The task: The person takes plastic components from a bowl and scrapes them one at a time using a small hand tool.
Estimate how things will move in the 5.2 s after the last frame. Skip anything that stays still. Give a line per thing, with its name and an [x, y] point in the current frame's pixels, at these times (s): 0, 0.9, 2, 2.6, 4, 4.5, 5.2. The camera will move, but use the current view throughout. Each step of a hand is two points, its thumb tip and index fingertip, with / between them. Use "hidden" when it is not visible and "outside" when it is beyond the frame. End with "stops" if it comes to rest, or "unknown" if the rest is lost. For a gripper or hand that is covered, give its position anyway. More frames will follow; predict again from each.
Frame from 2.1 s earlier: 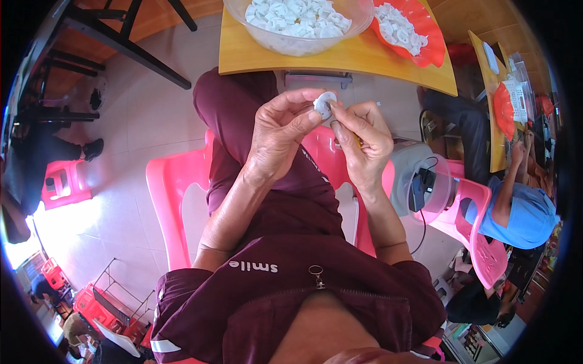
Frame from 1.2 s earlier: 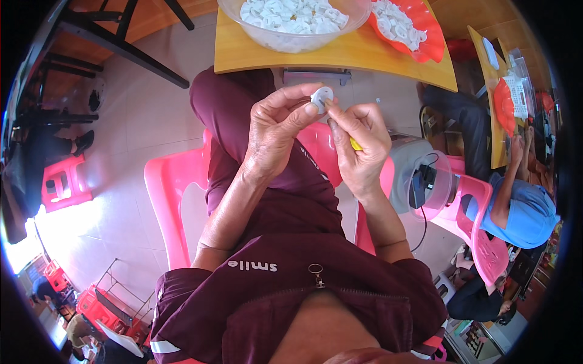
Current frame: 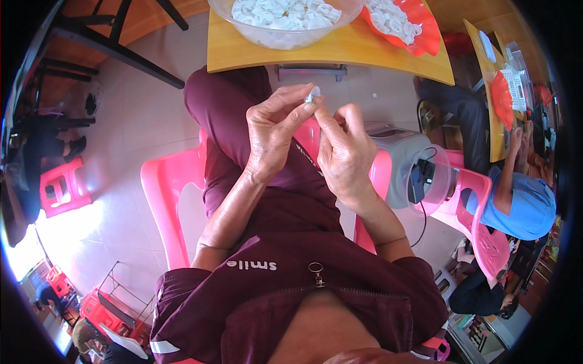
round white plastic component: [313, 95] [312, 94] [311, 94] [311, 93] [301, 117] [300, 111] [299, 110]
small yellow-handled screwdriver: hidden hidden hidden hidden [355, 134] [346, 138] [309, 115]
left hand: [311, 105]/[312, 86] [306, 106]/[305, 80] [310, 110]/[308, 91] [305, 104]/[305, 86] [280, 88]/[321, 115] [284, 87]/[313, 107] [288, 94]/[299, 105]
right hand: [328, 128]/[316, 98] [327, 125]/[320, 101] [331, 125]/[316, 99] [328, 126]/[319, 101] [340, 116]/[338, 100] [330, 121]/[328, 104] [321, 128]/[315, 115]

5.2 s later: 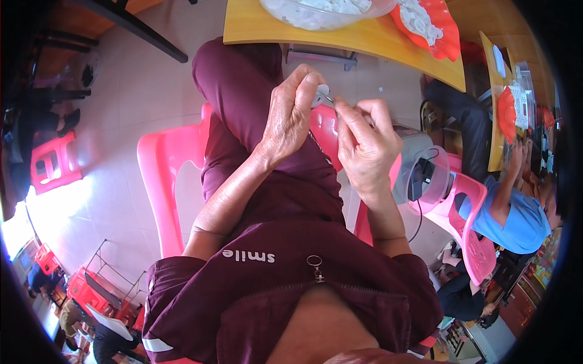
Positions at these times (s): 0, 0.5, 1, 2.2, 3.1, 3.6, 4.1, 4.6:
round white plastic component: [321, 94] [323, 95] [316, 98] [318, 89] [334, 83] stops
small yellow-handled screwdriver: [332, 100] [330, 101] [322, 106] [332, 94] [359, 127] stops
left hand: [312, 75]/[320, 88] [313, 77]/[319, 87] [307, 74]/[313, 95] [307, 64]/[324, 85] [329, 90]/[336, 63] [331, 91]/[337, 62] [333, 90]/[336, 67] [336, 84]/[335, 65]
right hand: [341, 115]/[339, 101] [337, 117]/[336, 101] [332, 122]/[329, 108] [340, 110]/[339, 96] [345, 106]/[345, 88] [344, 103]/[345, 84] stops

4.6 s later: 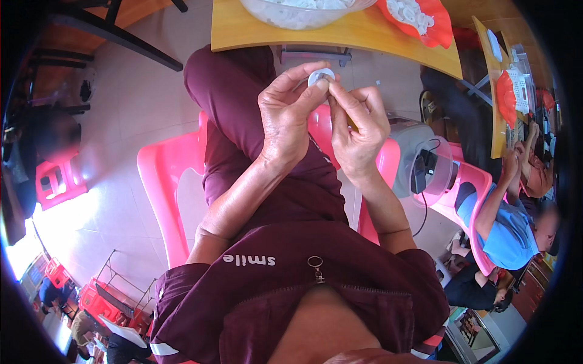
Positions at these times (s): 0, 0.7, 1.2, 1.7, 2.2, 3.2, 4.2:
right hand: [336, 99]/[332, 81] [332, 99]/[334, 82] [333, 96]/[334, 84] [331, 95]/[334, 88] [335, 98]/[334, 90] [335, 104]/[331, 95] [331, 99]/[329, 91]

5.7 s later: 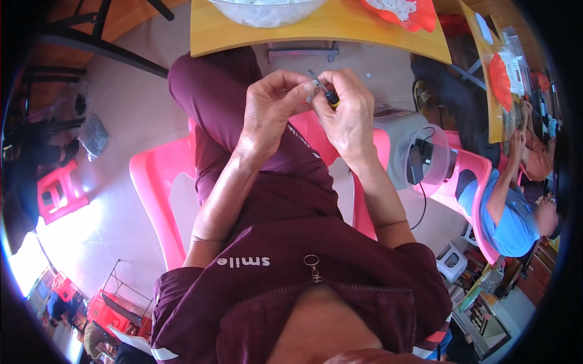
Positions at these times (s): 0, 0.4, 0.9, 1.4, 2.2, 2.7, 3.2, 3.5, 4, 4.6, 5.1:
round white plastic component: [314, 86] [309, 90] [317, 82] [313, 83] [303, 86] [304, 88] [315, 87] [319, 89] [315, 82] stops
small yellow-handled screwdriver: [332, 97] [341, 95] [349, 89] [347, 90] [337, 90] [337, 94] [347, 90] [352, 92] [353, 93] [356, 92] [342, 92]
left hand: [310, 84]/[310, 83] [297, 76]/[302, 75] [290, 58]/[317, 43] [317, 56]/[343, 53] [284, 75]/[306, 83] [316, 63]/[331, 84] [277, 73]/[286, 64] [304, 81]/[310, 65] [297, 83]/[311, 69] [303, 85]/[315, 70] [316, 92]/[318, 76]
right hand: [315, 90]/[322, 79] [316, 87]/[313, 83] [324, 81]/[323, 75] [320, 82]/[319, 76] [311, 85]/[311, 79] [311, 86]/[311, 83] [321, 85]/[321, 80] [328, 86]/[324, 80] [331, 80]/[325, 72] [329, 83]/[327, 72] [319, 88]/[324, 77]

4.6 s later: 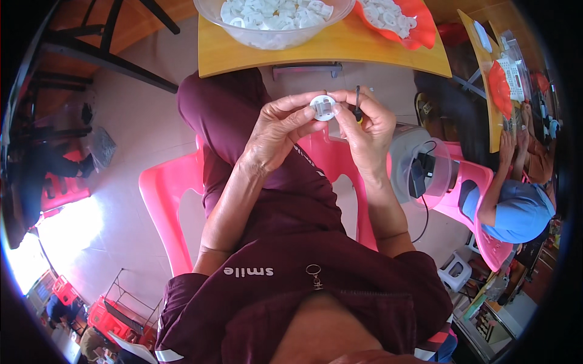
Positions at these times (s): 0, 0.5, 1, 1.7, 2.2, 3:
round white plastic component: [322, 107] [320, 106] [324, 107] [315, 114] [367, 48] hidden
small yellow-handled screwdriver: [358, 115] [345, 113] [345, 114] [346, 119] [365, 111] [411, 138]
left hand: [308, 108]/[319, 93] [320, 115]/[322, 100] [322, 116]/[323, 101] [299, 116]/[311, 96] [369, 44]/[367, 35] unknown
right hand: [333, 107]/[331, 96] [323, 110]/[328, 100] [330, 107]/[333, 96] [345, 95]/[332, 91] [372, 87]/[353, 85] [421, 96]/[424, 83]

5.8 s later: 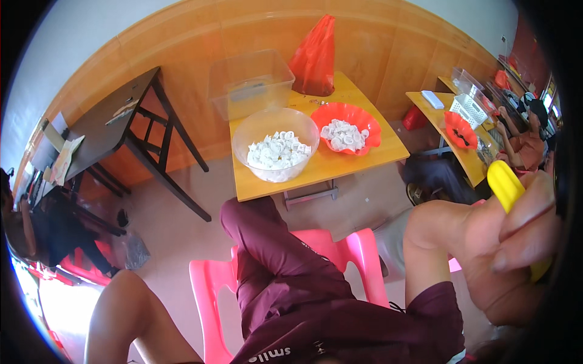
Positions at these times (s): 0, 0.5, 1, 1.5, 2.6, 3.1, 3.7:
small yellow-handled screwdriver: [512, 196] [414, 212] [301, 218] [309, 219] [328, 211] [332, 212] [337, 211]
round white plastic component: hidden hidden hidden hidden [292, 182] [307, 206] [309, 207]

